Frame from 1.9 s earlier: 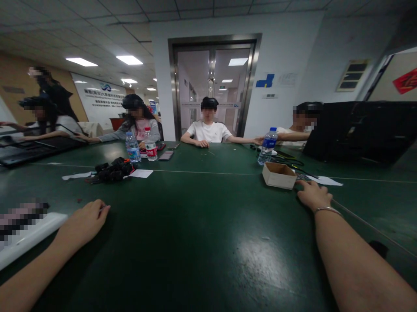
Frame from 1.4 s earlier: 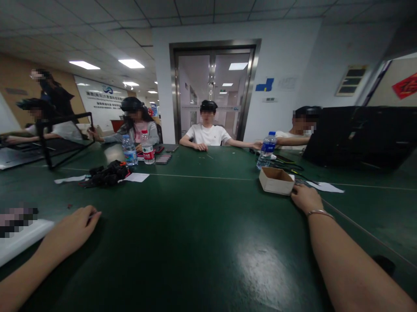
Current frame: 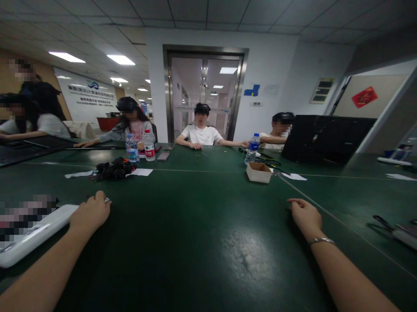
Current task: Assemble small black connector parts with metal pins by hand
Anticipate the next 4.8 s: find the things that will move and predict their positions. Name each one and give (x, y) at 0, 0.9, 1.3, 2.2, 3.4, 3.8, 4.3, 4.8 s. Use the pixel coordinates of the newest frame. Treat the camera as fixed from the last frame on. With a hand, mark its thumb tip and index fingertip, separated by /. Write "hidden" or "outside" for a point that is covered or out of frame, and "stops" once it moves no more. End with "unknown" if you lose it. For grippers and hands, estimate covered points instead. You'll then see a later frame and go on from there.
black connector housing: hidden (246, 195) (243, 195) (243, 195) (213, 202) (220, 198) stops
small metal connector plug: (107, 200) (108, 201) (109, 201) hidden (208, 202) (213, 198) stops
left hand: (111, 199)/(104, 202) (115, 198)/(109, 204) (114, 198)/(107, 200) (96, 201)/(96, 204) (213, 204)/(212, 201) (214, 200)/(214, 198) (211, 196)/(209, 192) (212, 194)/(209, 196)
right hand: (295, 202)/(288, 201) (243, 193)/(238, 193) (240, 194)/(235, 195) (240, 194)/(235, 194) (216, 204)/(214, 191) (218, 201)/(215, 198) stops

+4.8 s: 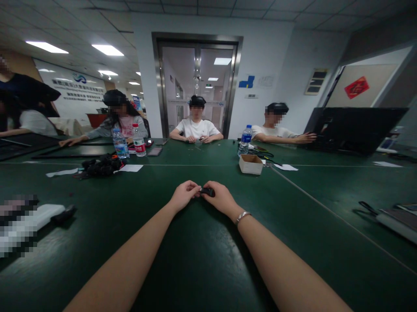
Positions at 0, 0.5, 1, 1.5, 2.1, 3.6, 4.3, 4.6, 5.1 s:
left hand: (201, 187)/(199, 189) (199, 184)/(194, 197) (198, 184)/(195, 197) (201, 191)/(201, 188) (199, 188)/(200, 190) (198, 186)/(198, 193) (199, 191)/(197, 185) (197, 188)/(198, 192) (198, 187)/(197, 194)

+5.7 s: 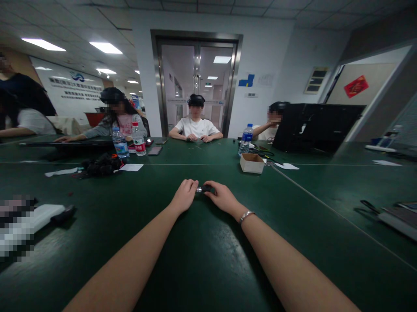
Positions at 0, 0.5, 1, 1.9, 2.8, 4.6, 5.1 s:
black connector housing: (208, 189) (208, 188) (204, 195) (269, 194) hidden hidden (307, 198)
small metal connector plug: (199, 190) (200, 188) (198, 194) (265, 190) hidden hidden (302, 197)
left hand: (197, 182)/(198, 188) (200, 186)/(199, 188) (199, 183)/(196, 196) (97, 198)/(96, 190) unknown
right hand: (207, 193)/(203, 186) (207, 193)/(203, 187) (202, 199)/(200, 195) (264, 193)/(265, 188) (313, 193)/(312, 203) (332, 193)/(321, 191) (305, 194)/(302, 195)

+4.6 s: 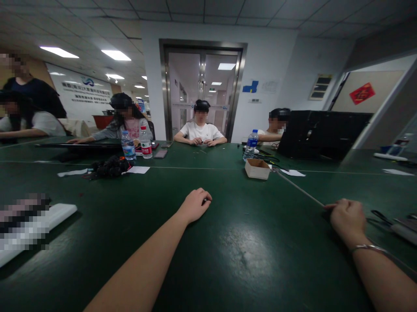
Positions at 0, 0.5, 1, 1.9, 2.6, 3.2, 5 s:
black connector housing: (205, 200) (206, 200) (205, 188) (215, 196) (216, 197) (215, 197) hidden
left hand: (210, 202)/(213, 201) (211, 203)/(214, 198) (212, 187)/(214, 184) (207, 191)/(205, 186) (210, 193)/(208, 192) (210, 195)/(207, 193) (235, 196)/(240, 189)
right hand: (342, 202)/(330, 200) (313, 202)/(310, 203) (245, 197)/(242, 196) (214, 200)/(211, 194) (213, 200)/(209, 194) stops

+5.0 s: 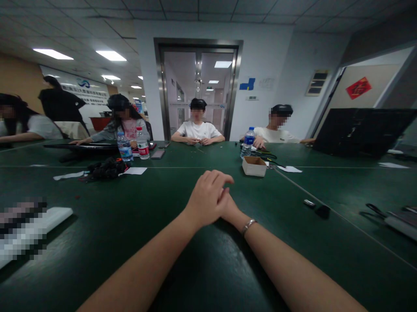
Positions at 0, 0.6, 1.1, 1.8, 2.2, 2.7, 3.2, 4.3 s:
left hand: (228, 194)/(233, 187) (204, 192)/(202, 192) (204, 194)/(202, 190) (201, 189)/(201, 192) (202, 194)/(203, 191) (204, 196)/(204, 191) (203, 195)/(203, 194) (202, 189)/(200, 197)

